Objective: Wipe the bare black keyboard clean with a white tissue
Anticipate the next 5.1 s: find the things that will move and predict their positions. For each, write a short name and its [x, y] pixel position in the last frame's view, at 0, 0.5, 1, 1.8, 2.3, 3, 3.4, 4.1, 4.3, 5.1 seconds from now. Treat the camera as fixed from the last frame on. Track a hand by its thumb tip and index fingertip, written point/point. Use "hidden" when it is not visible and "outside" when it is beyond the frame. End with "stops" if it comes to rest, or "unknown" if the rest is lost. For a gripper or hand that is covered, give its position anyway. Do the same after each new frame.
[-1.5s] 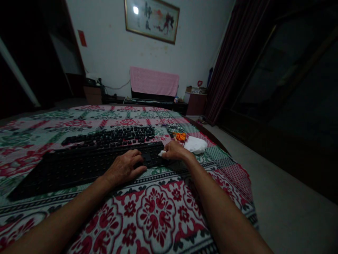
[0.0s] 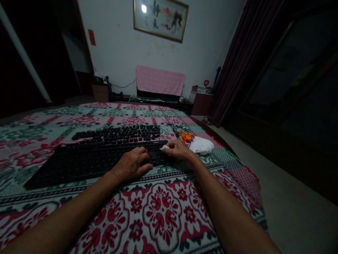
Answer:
small crumpled white tissue: [165, 147] [164, 153] [165, 154] [162, 153] [164, 153] [160, 153] [163, 152] [159, 155] [160, 155] [165, 152]
right hand: [164, 150]/[165, 152] [165, 154]/[164, 154] [166, 155]/[166, 156] [166, 157]/[161, 156] [167, 157]/[165, 158] [164, 159]/[160, 158] [166, 156]/[163, 156] [164, 159]/[159, 160] [164, 160]/[160, 160] [169, 156]/[166, 155]

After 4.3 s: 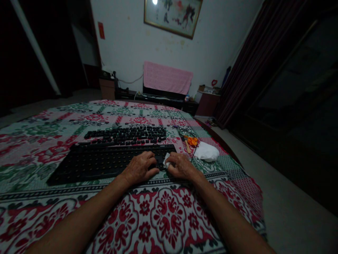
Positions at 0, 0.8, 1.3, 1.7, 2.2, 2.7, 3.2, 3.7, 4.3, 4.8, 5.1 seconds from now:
small crumpled white tissue: [166, 160] [171, 157] [177, 155] [175, 153] [176, 156] [176, 156] [178, 154] [172, 147] [173, 154] [178, 147] [175, 149]
right hand: [170, 165]/[166, 165] [175, 161]/[172, 161] [179, 155]/[177, 156] [176, 155]/[173, 154] [176, 158]/[177, 162] [177, 156]/[178, 155] [179, 153]/[182, 155] [173, 149]/[172, 148] [174, 155]/[174, 156] [178, 147]/[178, 151] [175, 150]/[175, 151]

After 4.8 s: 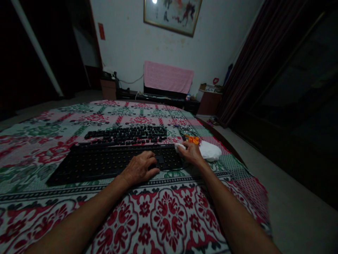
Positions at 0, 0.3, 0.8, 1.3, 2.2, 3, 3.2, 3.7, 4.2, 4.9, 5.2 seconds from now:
small crumpled white tissue: [179, 147] [176, 149] [179, 150] [179, 157] [179, 156] [181, 155] [181, 159] [178, 161] [171, 157] [177, 159] [167, 163]
right hand: [179, 147]/[179, 151] [176, 150]/[176, 151] [178, 149]/[180, 153] [178, 156]/[182, 160] [180, 156]/[183, 160] [181, 155]/[183, 157] [182, 160]/[183, 161] [180, 163]/[180, 164] [172, 159]/[170, 157] [180, 160]/[175, 158] [172, 164]/[166, 161]

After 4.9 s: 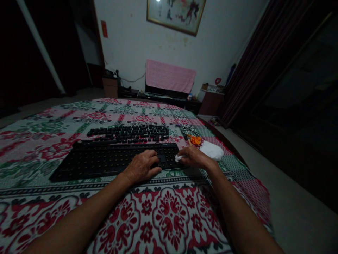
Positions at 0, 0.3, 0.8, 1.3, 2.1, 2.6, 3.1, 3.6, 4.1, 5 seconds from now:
small crumpled white tissue: [178, 158] [169, 162] [174, 158] [179, 157] [174, 161] [169, 159] [175, 161] [171, 161] [180, 157] hidden
right hand: [181, 159]/[177, 157] [174, 163]/[168, 160] [179, 161]/[173, 160] [184, 159]/[179, 158] [178, 162]/[174, 160] [175, 161]/[171, 161] [182, 163]/[178, 167] [178, 163]/[172, 166] [188, 157]/[181, 158] [185, 162]/[183, 164]

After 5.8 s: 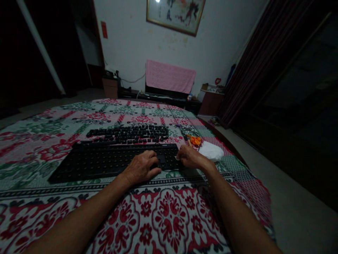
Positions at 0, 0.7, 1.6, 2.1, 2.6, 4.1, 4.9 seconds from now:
small crumpled white tissue: [177, 157] [170, 147] [172, 152] [175, 159] [167, 146] [168, 155] [167, 151]
right hand: [184, 158]/[178, 160] [173, 149]/[171, 149] [173, 153]/[172, 155] [176, 158]/[176, 159] [170, 148]/[167, 149] [174, 157]/[169, 159] [170, 152]/[167, 153]

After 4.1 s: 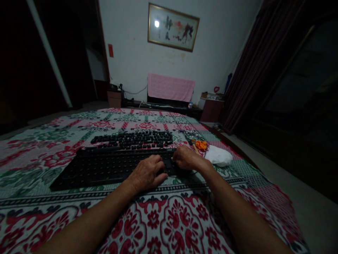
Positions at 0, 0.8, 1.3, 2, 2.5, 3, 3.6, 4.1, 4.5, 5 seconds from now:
small crumpled white tissue: [173, 159] [172, 155] [173, 159] [175, 151] [175, 155] [166, 164] [187, 152] hidden hidden hidden
left hand: [166, 175]/[163, 171] [165, 174]/[163, 172] [166, 175]/[163, 172] [166, 174]/[162, 171] [163, 172]/[163, 169] [161, 165]/[162, 168] [160, 163]/[162, 162] [164, 167]/[162, 164] [167, 177]/[167, 165] [165, 174]/[168, 178]
right hand: [180, 161]/[174, 164] [176, 157]/[172, 158] [176, 160]/[175, 162] [180, 153]/[176, 151] [177, 155]/[175, 156] [167, 170]/[167, 167] [187, 151]/[190, 155] [191, 155]/[195, 156] [192, 159]/[198, 157] [189, 154]/[195, 157]

